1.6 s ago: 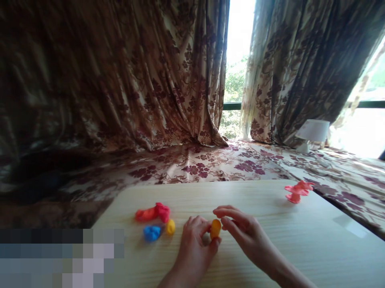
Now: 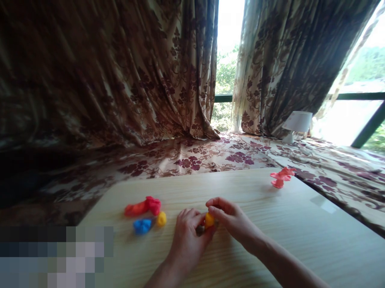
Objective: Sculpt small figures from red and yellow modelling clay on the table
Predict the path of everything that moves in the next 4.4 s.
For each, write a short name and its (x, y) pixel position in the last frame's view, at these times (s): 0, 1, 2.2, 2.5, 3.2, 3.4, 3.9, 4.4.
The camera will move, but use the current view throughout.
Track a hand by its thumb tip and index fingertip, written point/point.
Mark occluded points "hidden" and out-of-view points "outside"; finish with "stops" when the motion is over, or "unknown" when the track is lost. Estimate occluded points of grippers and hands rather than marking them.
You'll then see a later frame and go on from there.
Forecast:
large piece of yellow modelling clay: (209, 221) (213, 216) (213, 247) (211, 235) (211, 241) (217, 238) (216, 247) (214, 239)
left hand: (213, 224)/(210, 230) (209, 225)/(211, 216) (187, 197)/(193, 195) (185, 197)/(193, 197) (188, 197)/(195, 197) (189, 197)/(195, 197) stops
right hand: (207, 206)/(207, 207) (221, 215)/(214, 210) (208, 259)/(202, 221) (206, 261)/(205, 213) (216, 287)/(210, 220) (225, 281)/(217, 223) (227, 279)/(215, 231) (225, 268)/(217, 225)

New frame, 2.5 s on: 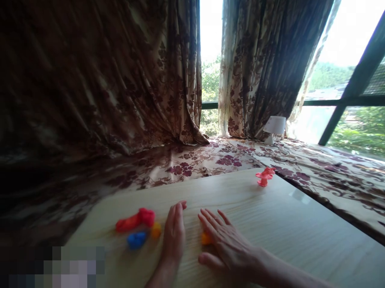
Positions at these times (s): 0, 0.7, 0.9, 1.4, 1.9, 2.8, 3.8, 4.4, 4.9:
large piece of yellow modelling clay: (206, 239) (207, 244) (211, 241) (211, 250) (209, 243) (212, 258) (197, 208) (199, 213) (200, 216)
left hand: (180, 205)/(186, 204) (182, 205)/(188, 203) (183, 205)/(189, 204) (184, 205)/(189, 204) (184, 206)/(190, 205) (185, 206)/(190, 204) (199, 213)/(200, 206) (200, 222)/(203, 211) (201, 222)/(203, 214)
right hand: (203, 265)/(199, 219) outside/(204, 225) (222, 281)/(210, 226) (223, 280)/(210, 235) (220, 270)/(210, 228) (232, 286)/(215, 240) (212, 202)/(205, 190) (201, 214)/(201, 220) (205, 216)/(197, 217)

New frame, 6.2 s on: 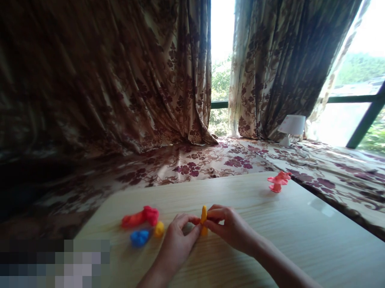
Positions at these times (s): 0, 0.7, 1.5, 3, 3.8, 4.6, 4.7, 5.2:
large piece of yellow modelling clay: (204, 220) (194, 211) (197, 218) (190, 209) (201, 230) (202, 233) (204, 235) (209, 239)
left hand: (202, 224)/(202, 221) (189, 210)/(193, 208) (193, 213)/(203, 215) (191, 211)/(193, 210) (198, 217)/(201, 213) (203, 217)/(208, 209) (204, 219)/(208, 210) (207, 222)/(209, 215)
right hand: (205, 222)/(204, 230) (206, 223)/(198, 201) (201, 233)/(193, 219) (212, 203)/(203, 202) (206, 213)/(202, 214) (205, 214)/(201, 217) (205, 214)/(203, 220) (207, 214)/(207, 221)

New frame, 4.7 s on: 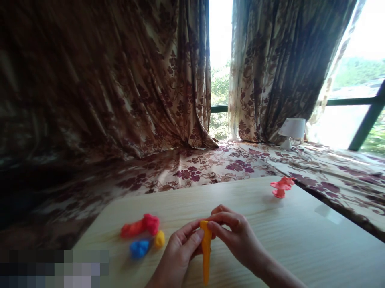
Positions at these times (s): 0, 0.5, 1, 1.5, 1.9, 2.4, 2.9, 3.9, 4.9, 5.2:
large piece of yellow modelling clay: (206, 246) (212, 251) (210, 252) (215, 251) (214, 254) (212, 254) (211, 253) (215, 258) (212, 254) (211, 250)
left hand: (206, 229)/(210, 219) (209, 233)/(211, 224) (209, 235)/(213, 223) (210, 236)/(214, 223) (211, 239)/(215, 221) (210, 239)/(214, 223) (209, 236)/(213, 225) (212, 241)/(216, 228) (208, 236)/(211, 223) (206, 234)/(211, 223)

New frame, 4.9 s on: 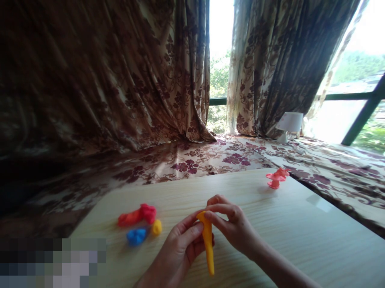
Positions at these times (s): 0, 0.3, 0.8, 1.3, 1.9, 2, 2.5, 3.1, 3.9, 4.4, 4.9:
right hand: (207, 210)/(203, 217) (206, 214)/(203, 213) (206, 213)/(201, 211) (206, 214)/(202, 210) (206, 213)/(202, 212) (204, 217)/(200, 215) (205, 216)/(201, 220) (204, 219)/(202, 220) (207, 213)/(201, 207) (207, 210)/(205, 217) (210, 206)/(203, 207)

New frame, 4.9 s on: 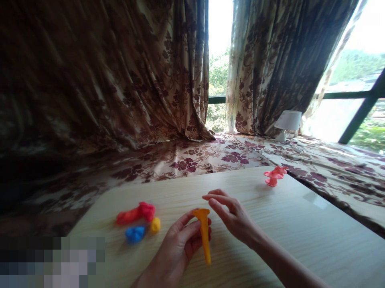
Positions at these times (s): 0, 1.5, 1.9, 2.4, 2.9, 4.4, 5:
large piece of yellow modelling clay: (205, 232) (204, 219) (200, 215) (200, 220) (204, 219) stops
left hand: (203, 221)/(204, 212) (204, 223)/(197, 201) (205, 221)/(197, 199) (197, 211)/(203, 220) (189, 208)/(192, 208) (192, 216)/(197, 212) (201, 218)/(199, 210)
right hand: (209, 203)/(201, 204) (206, 207)/(203, 194) (214, 198)/(210, 187) (202, 225)/(193, 213) (207, 218)/(210, 226) (204, 224)/(214, 231) (204, 208)/(211, 233)

